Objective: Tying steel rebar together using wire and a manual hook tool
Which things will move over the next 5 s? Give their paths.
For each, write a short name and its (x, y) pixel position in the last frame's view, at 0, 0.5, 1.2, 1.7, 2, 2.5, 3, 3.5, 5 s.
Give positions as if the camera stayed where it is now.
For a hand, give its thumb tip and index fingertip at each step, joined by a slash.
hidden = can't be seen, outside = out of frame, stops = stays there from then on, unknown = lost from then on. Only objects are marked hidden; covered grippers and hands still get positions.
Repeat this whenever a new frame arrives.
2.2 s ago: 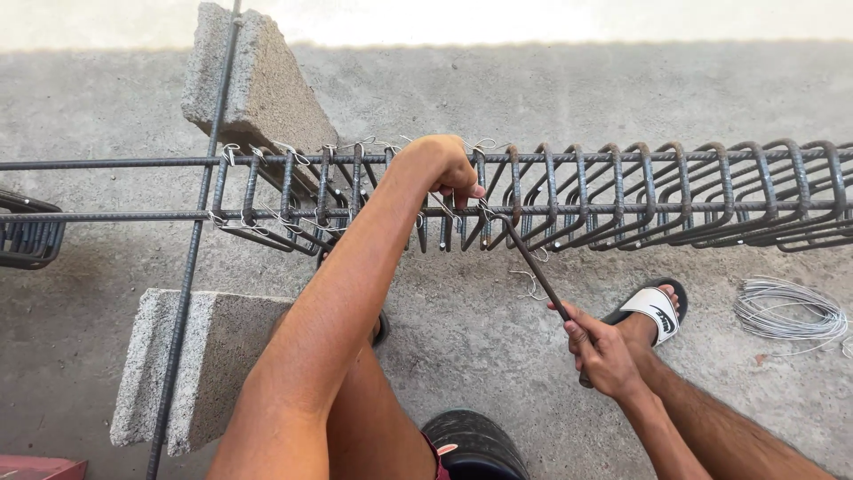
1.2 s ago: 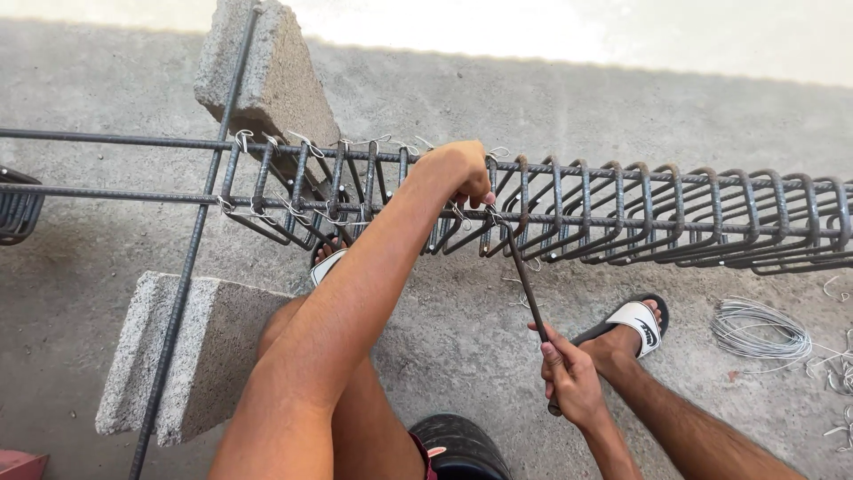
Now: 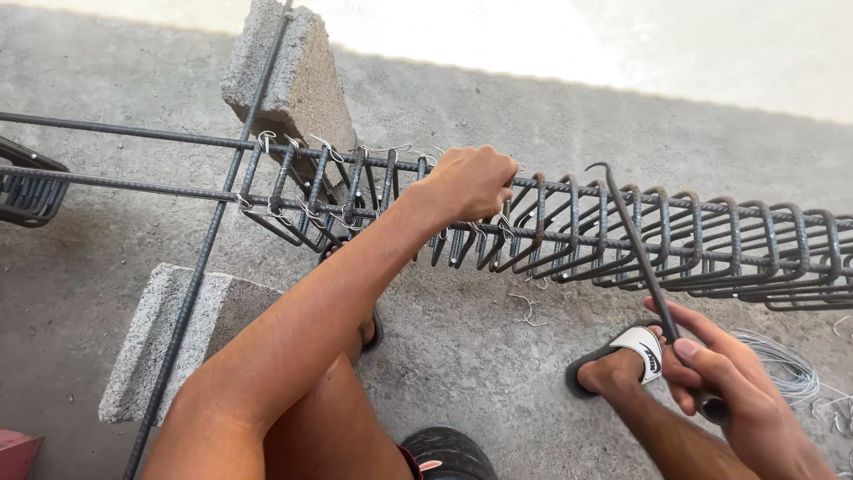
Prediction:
T-handled steel hook tool: (648, 273) (592, 251) (570, 250) (583, 241) (581, 233) (664, 252) (694, 264) (666, 289) (571, 231)
left hand: (508, 192)/(491, 199) (509, 249)/(510, 224) (519, 253)/(516, 239) (507, 258)/(506, 225) (508, 253)/(501, 225) (522, 252)/(515, 221) (514, 239)/(502, 236) (519, 241)/(498, 231) (504, 258)/(507, 158)
right hand: (691, 344)/(646, 308) (613, 305)/(589, 281) (596, 308)/(572, 282) (607, 302)/(589, 270) (601, 291)/(579, 263) (723, 304)/(650, 251) (758, 358)/(672, 289) (728, 359)/(657, 321) (605, 293)/(573, 256)

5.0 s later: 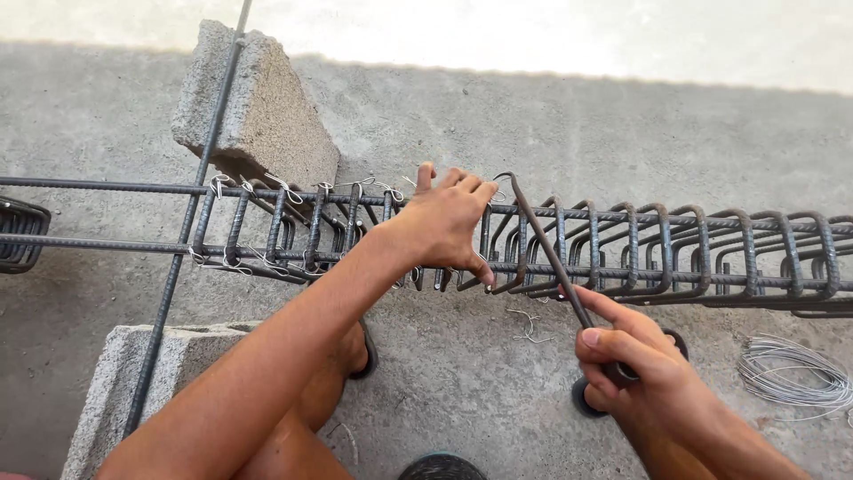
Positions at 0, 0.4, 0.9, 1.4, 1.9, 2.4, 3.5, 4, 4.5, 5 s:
T-handled steel hook tool: (557, 267) (526, 280) (541, 276) (594, 257) (600, 258) (648, 275) hidden (767, 278) (731, 261) (684, 308)
left hand: (492, 293)/(490, 187) (484, 287)/(492, 187) (489, 291)/(499, 186) (456, 212)/(484, 148) (486, 206)/(497, 150) (491, 170)/(508, 134) (538, 340)/(533, 340) (532, 335)/(533, 340) (531, 334)/(537, 328) (531, 314)/(540, 307)
right hand: (594, 336)/(562, 291) (544, 352)/(518, 297) (557, 340)/(533, 292) (614, 330)/(581, 273) (624, 325)/(588, 272) (704, 307)/(634, 272) unknown

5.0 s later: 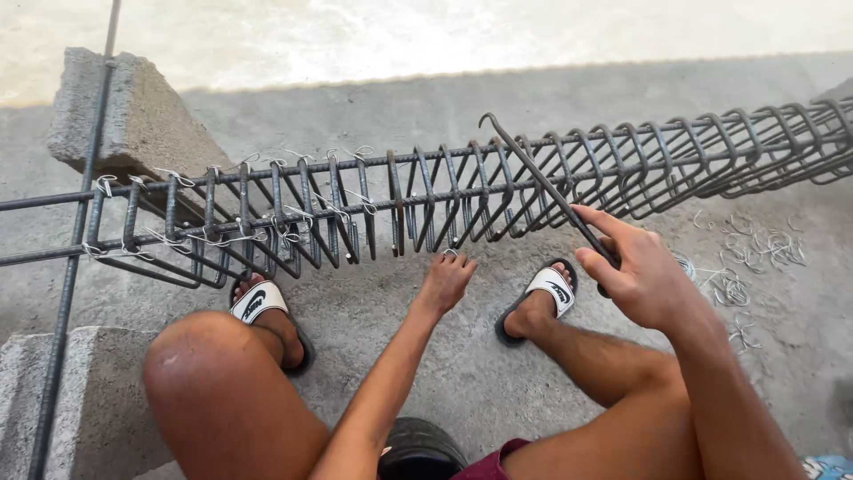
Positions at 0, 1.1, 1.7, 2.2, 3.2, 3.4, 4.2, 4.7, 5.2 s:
T-handled steel hook tool: (557, 200) (707, 160) (580, 137) (533, 138) (509, 160) (521, 155) (487, 139) (462, 180) (468, 176)
short folded tie wire: (449, 253) (441, 262) (420, 192) (455, 156) (488, 182) (507, 186) (491, 187) (488, 181) hidden
left hand: (460, 272)/(467, 264) (426, 261)/(425, 268) (394, 180)/(401, 192) (434, 133)/(442, 128) (490, 168)/(483, 158) (481, 163)/(488, 153) (473, 119)/(478, 131) (492, 142)/(470, 172) (496, 148)/(458, 188)
right hand: (582, 256)/(573, 215) (710, 232)/(706, 190) (584, 237)/(579, 190) (511, 184)/(529, 224) (504, 208)/(497, 210) (504, 193)/(500, 195) (466, 199)/(481, 202) (478, 208)/(472, 200) (469, 196)/(486, 231)

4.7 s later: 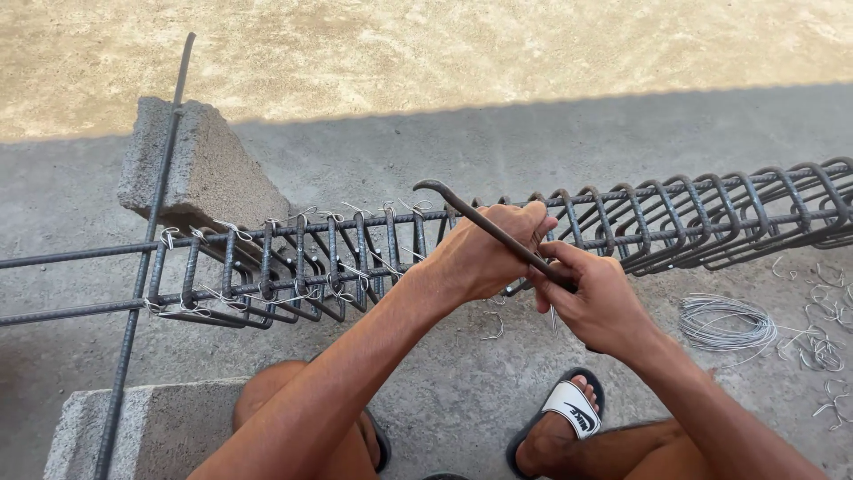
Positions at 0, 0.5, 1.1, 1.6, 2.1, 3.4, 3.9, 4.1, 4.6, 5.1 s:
T-handled steel hook tool: (513, 247) (519, 241) (494, 242) (529, 244) (578, 247) (562, 331) (584, 252) (559, 251) (577, 249) (580, 255)
short folded tie wire: (538, 243) hidden hidden (540, 277) (538, 258) (540, 279) hidden hidden hidden hidden
left hand: (552, 217)/(524, 242) (551, 215)/(507, 253) (542, 212)/(499, 263) (552, 231)/(521, 282) (547, 221)/(514, 280) (554, 227)/(516, 272) (571, 229)/(524, 276) (553, 238)/(524, 282) (555, 243)/(525, 284) (567, 250)/(534, 279)
right hand: (530, 278)/(523, 269) (520, 263)/(536, 301) (516, 272)/(528, 276) (540, 266)/(540, 281) (548, 261)/(534, 285) (543, 289)/(548, 319) (556, 266)/(571, 311) (554, 272)/(577, 318) (558, 281)/(586, 324) (554, 276)/(581, 317)

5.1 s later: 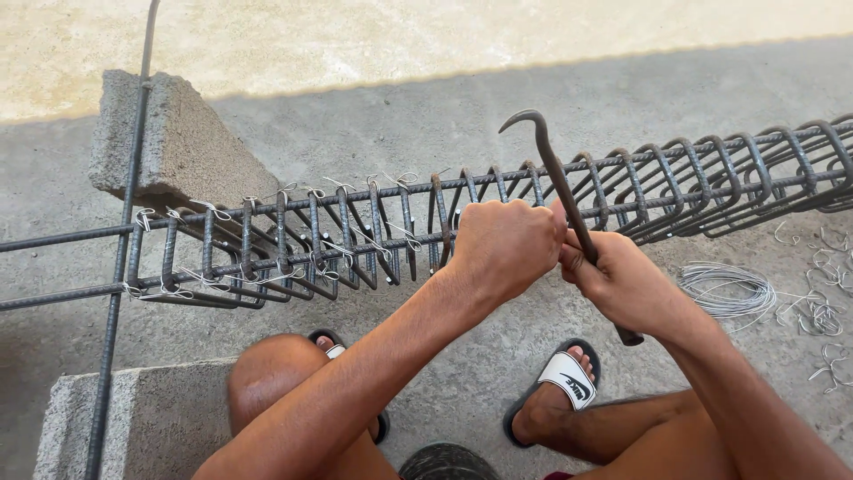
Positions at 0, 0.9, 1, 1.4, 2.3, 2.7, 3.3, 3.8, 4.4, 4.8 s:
T-handled steel hook tool: (576, 220) (583, 190) (587, 191) (578, 213) (592, 195) (597, 193) (560, 196) (551, 189) (592, 162) (612, 166)
short folded tie wire: hidden (537, 234) (539, 230) (548, 229) (530, 222) (537, 228) (516, 211) (499, 212) (499, 180) (514, 166)
left hand: (563, 215)/(530, 248) (549, 188)/(515, 258) (538, 182)/(489, 239) (552, 186)/(507, 240) (534, 172)/(484, 210) (518, 177)/(478, 212) (512, 177)/(485, 206) (507, 131)/(500, 201) (504, 119)/(496, 174) (513, 114)/(519, 167)
right hand: (549, 243)/(577, 284) (557, 235)/(548, 266) (561, 229)/(554, 265) (555, 227)/(558, 271) (549, 236)/(559, 274) (561, 224)/(546, 266) (537, 230)/(521, 256) (514, 232)/(505, 261) (530, 210)/(516, 242) (552, 194)/(537, 229)

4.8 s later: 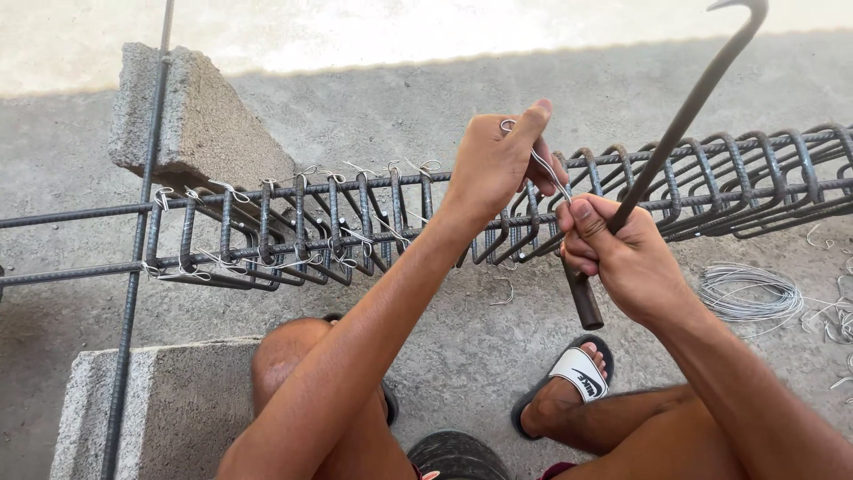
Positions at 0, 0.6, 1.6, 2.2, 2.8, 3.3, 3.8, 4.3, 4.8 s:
T-handled steel hook tool: (650, 171) (656, 171) (594, 191) (555, 210) (529, 190) (518, 181) (506, 184) (508, 173) (512, 172)
short folded tie wire: (544, 165) (555, 176) (537, 174) (516, 196) (488, 198) (485, 196) (457, 176) stops
left hand: (547, 111)/(550, 166) (543, 102)/(557, 178) (551, 104)/(533, 170) (444, 131)/(437, 141) (450, 164)/(446, 179) (453, 178)/(447, 187) (453, 172)/(462, 179) (455, 172)/(460, 178) (450, 170)/(453, 171)
right hand: (582, 197)/(563, 232) (579, 205)/(567, 240) (562, 216)/(542, 231) (550, 228)/(554, 258) (517, 203)/(517, 230) (506, 198)/(503, 221) (499, 197)/(492, 215) (501, 190)/(496, 211) (507, 188)/(502, 208)

